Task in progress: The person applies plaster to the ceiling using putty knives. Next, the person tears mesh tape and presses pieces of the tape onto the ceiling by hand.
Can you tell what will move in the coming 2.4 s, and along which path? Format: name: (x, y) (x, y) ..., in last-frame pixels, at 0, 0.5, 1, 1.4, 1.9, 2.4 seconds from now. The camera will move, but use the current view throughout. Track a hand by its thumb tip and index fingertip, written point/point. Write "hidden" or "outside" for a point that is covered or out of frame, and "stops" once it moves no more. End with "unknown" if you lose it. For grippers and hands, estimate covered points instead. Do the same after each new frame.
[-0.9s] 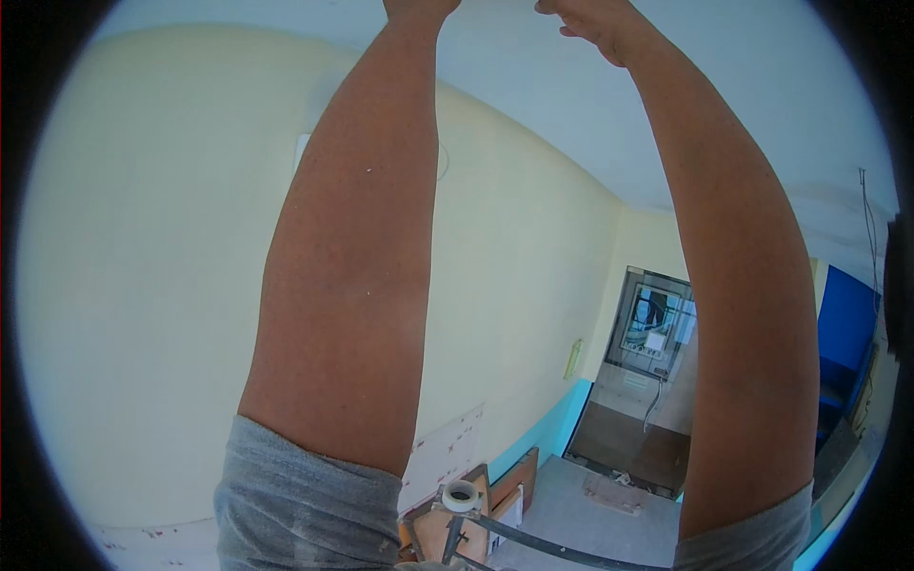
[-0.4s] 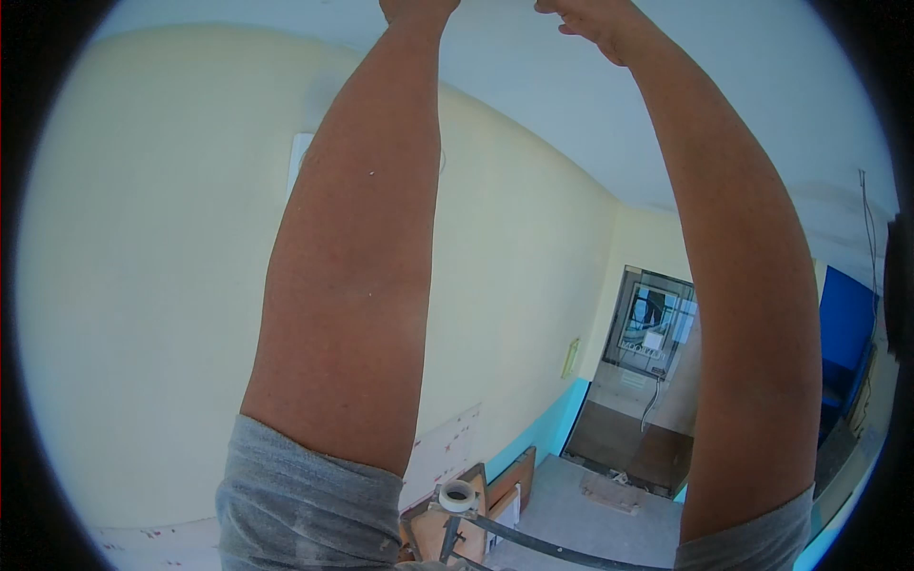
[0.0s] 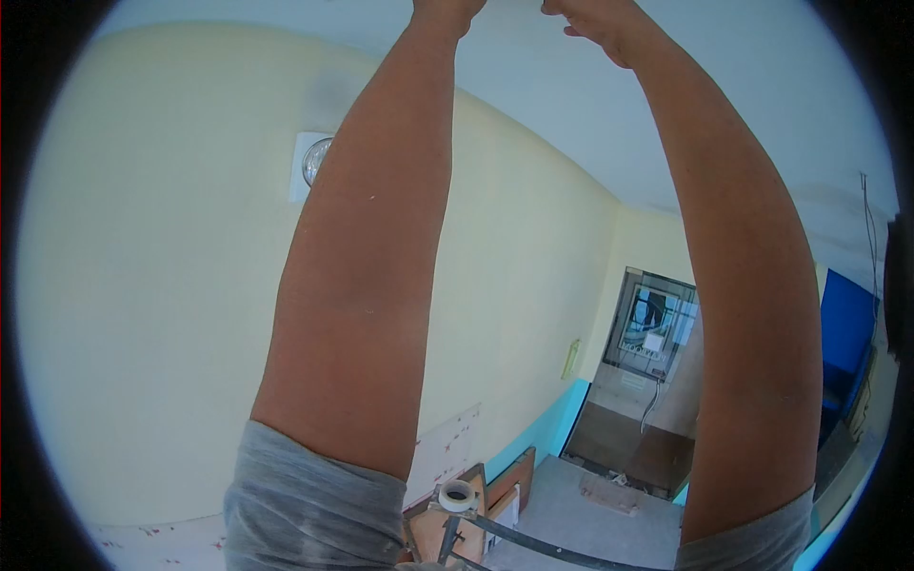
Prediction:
left hand: outside outside outside (455, 1)/outside (423, 394)/(421, 385) (455, 501)/(454, 487)
right hand: (553, 6)/outside (556, 9)/outside (556, 2)/outside outside (575, 487)/(567, 465) outside

